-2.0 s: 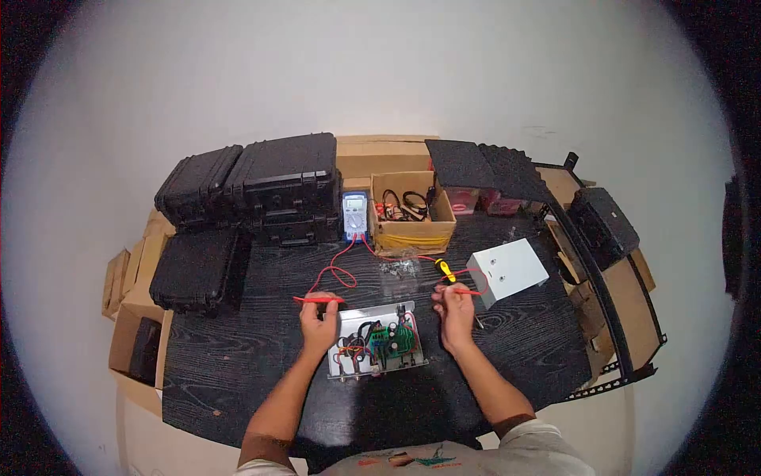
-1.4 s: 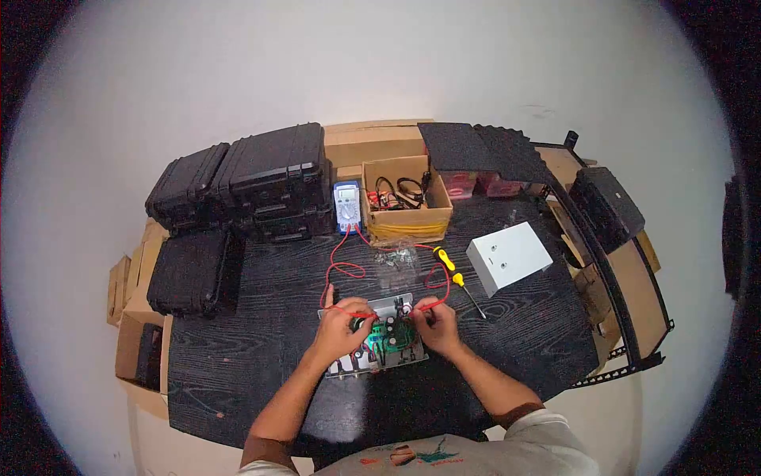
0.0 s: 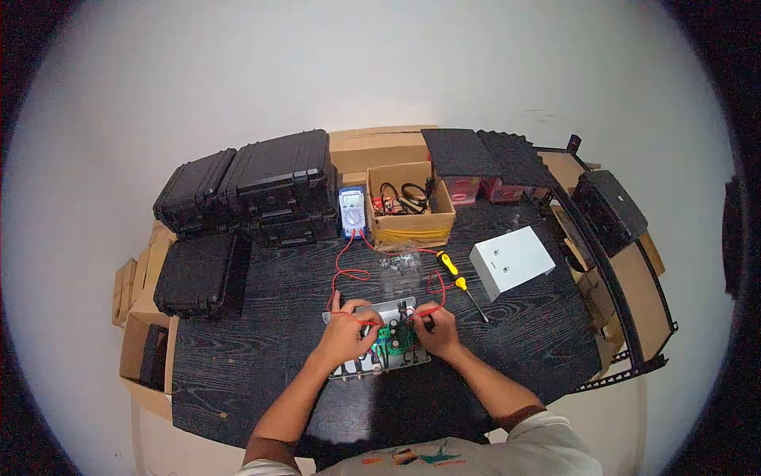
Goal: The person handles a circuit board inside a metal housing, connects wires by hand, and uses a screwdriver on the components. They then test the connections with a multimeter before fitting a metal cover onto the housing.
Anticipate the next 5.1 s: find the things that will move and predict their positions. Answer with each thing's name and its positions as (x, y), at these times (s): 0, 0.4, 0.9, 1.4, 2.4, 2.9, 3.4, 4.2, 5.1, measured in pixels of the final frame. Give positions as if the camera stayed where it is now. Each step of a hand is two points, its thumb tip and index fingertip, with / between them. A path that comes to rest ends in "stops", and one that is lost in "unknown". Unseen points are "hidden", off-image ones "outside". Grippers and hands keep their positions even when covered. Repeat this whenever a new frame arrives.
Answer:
red multimeter test probe: (367, 322) (368, 324) (367, 325) (366, 325) (366, 327) (365, 328) (365, 328) (365, 326) (350, 245)
left hand: (376, 328)/(377, 324) (377, 328)/(377, 324) (375, 329)/(376, 326) (375, 333)/(377, 327) (373, 333)/(375, 327) (373, 333)/(375, 325) (372, 332)/(374, 326) (372, 330)/(374, 326) (353, 250)/(353, 251)

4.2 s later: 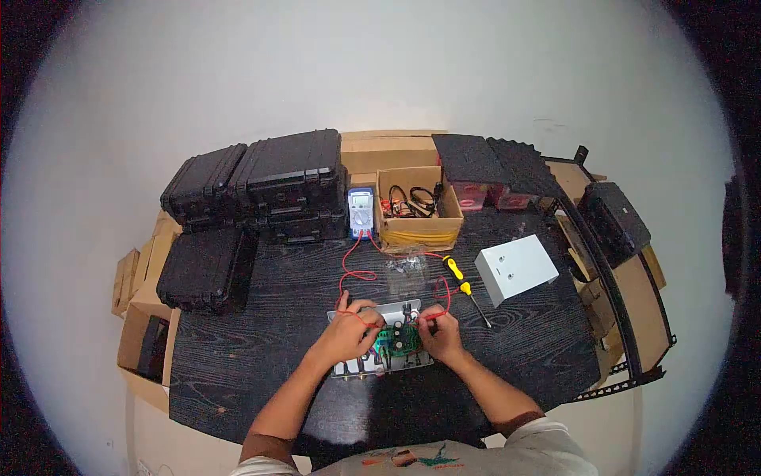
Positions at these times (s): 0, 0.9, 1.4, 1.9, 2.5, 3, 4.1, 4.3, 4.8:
red multimeter test probe: (370, 326) (359, 245) (376, 199) hidden hidden hidden (346, 316) (348, 325) (351, 326)
left hand: (377, 331)/(379, 327) (362, 250)/(361, 252) (362, 194)/(359, 197) (367, 204)/(361, 203) (363, 204)/(357, 199) (365, 207)/(357, 202) (351, 315)/(344, 300) (350, 320)/(345, 309) (362, 325)/(360, 320)

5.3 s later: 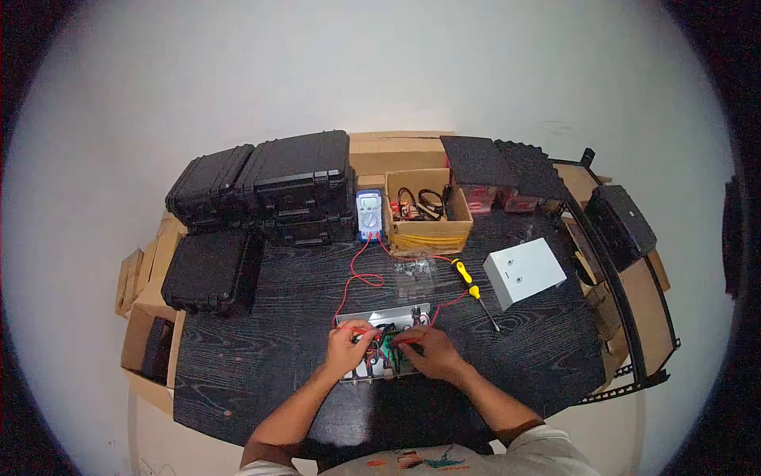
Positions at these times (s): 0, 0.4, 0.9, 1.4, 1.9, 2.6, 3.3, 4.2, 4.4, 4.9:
red multimeter test probe: (363, 332) (364, 332) (363, 332) (363, 330) (365, 322) (386, 318) (386, 319) (381, 323) stops
left hand: (373, 332)/(372, 332) (372, 331)/(372, 332) (372, 331)/(372, 332) (373, 332)/(370, 333) (376, 323)/(373, 322) (393, 330)/(390, 326) (391, 331)/(390, 326) (386, 338)/(385, 333) stops

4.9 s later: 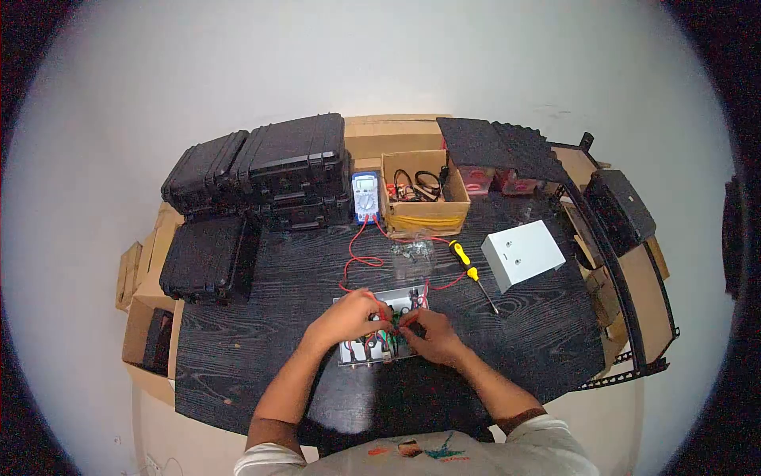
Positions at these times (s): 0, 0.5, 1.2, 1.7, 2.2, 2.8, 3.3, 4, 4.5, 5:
red multimeter test probe: (382, 311) (383, 312) (384, 313) (384, 314) (385, 313) (385, 315) (387, 316) (388, 316) (354, 277) (376, 254)
red multimeter test probe: (409, 320) (409, 319) (408, 321) (407, 321) (421, 326) (413, 334) (413, 337) (419, 329) (451, 268) (454, 262)
left hand: (384, 325)/(386, 319) (384, 325)/(385, 320) (385, 328)/(385, 321) (386, 328)/(386, 322) (388, 326)/(390, 321) (390, 327)/(391, 322) (389, 327)/(389, 323) (390, 326)/(389, 322) (362, 266)/(354, 260) (355, 246)/(363, 247)
right hand: (402, 331)/(402, 324) (402, 331)/(401, 322) (401, 332)/(399, 325) (401, 334)/(399, 326) (407, 333)/(412, 324) (407, 344)/(405, 336) (409, 343)/(407, 337) (411, 335)/(409, 330) (449, 274)/(450, 258) (448, 276)/(448, 263)

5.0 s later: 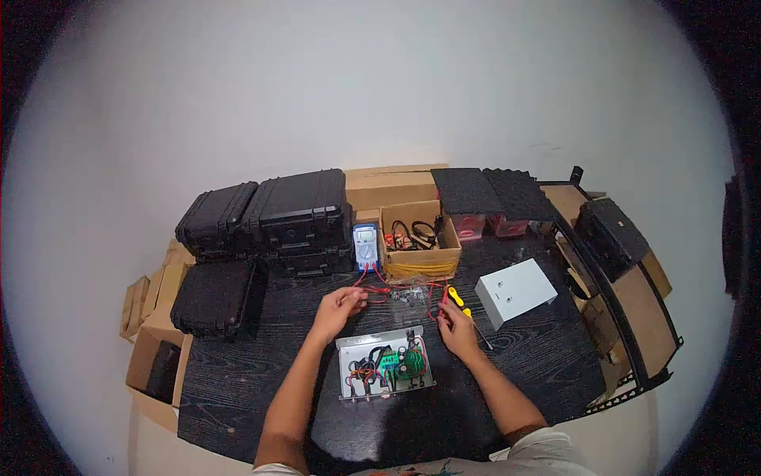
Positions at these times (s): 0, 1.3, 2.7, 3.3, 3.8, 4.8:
white metal cover: (516, 292) (521, 283) (393, 326) (382, 339) (383, 345) (385, 355)
left hand: (355, 291)/(362, 292) (356, 336)/(351, 324) (335, 342)/(335, 313) (337, 352)/(339, 329) (342, 362)/(343, 332) (343, 395)/(334, 330)
right hand: (442, 317)/(442, 304) (524, 300)/(535, 289) (435, 338)/(438, 311) (429, 346)/(428, 322) (423, 351)/(424, 325) (431, 371)/(425, 321)

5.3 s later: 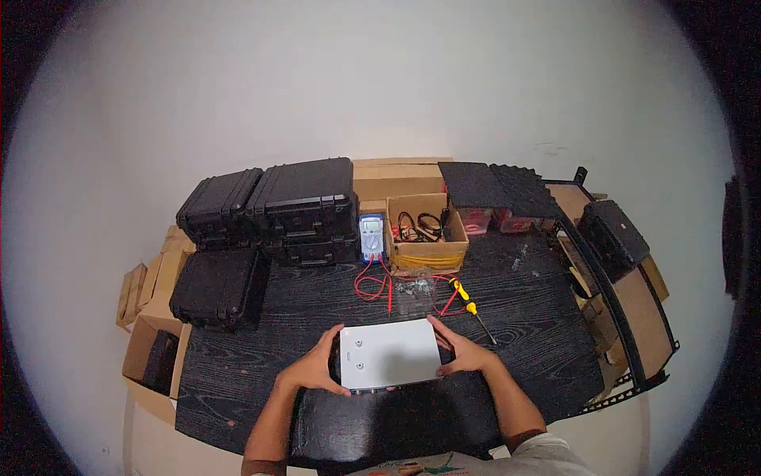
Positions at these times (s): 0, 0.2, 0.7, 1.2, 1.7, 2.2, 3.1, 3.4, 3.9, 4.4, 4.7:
white metal cover: (390, 353) (391, 354) (391, 354) (394, 354) (393, 353) (411, 337) (403, 320) stops
metal housing with circuit board: (391, 387) hidden hidden hidden hidden (433, 348) (417, 356) (426, 357) (429, 357) (409, 356) (400, 360)
left hand: (350, 397)/(341, 324) (350, 398)/(341, 323) (350, 399)/(340, 325) (363, 397)/(357, 322) (400, 387)/(408, 321) (405, 379)/(405, 294) (400, 371)/(382, 291) (403, 371)/(398, 284) (407, 363)/(410, 281) (404, 356)/(418, 291) (414, 373)/(432, 337)
right hand: (439, 379)/(430, 317) (437, 377)/(429, 316) (427, 360)/(430, 316) (428, 348)/(432, 315) (431, 342)/(432, 319) (468, 354)/(442, 323) (409, 370)/(417, 328) (410, 370)/(420, 329) (423, 327)/(425, 308) (412, 285)/(413, 281) (412, 287)/(413, 281)

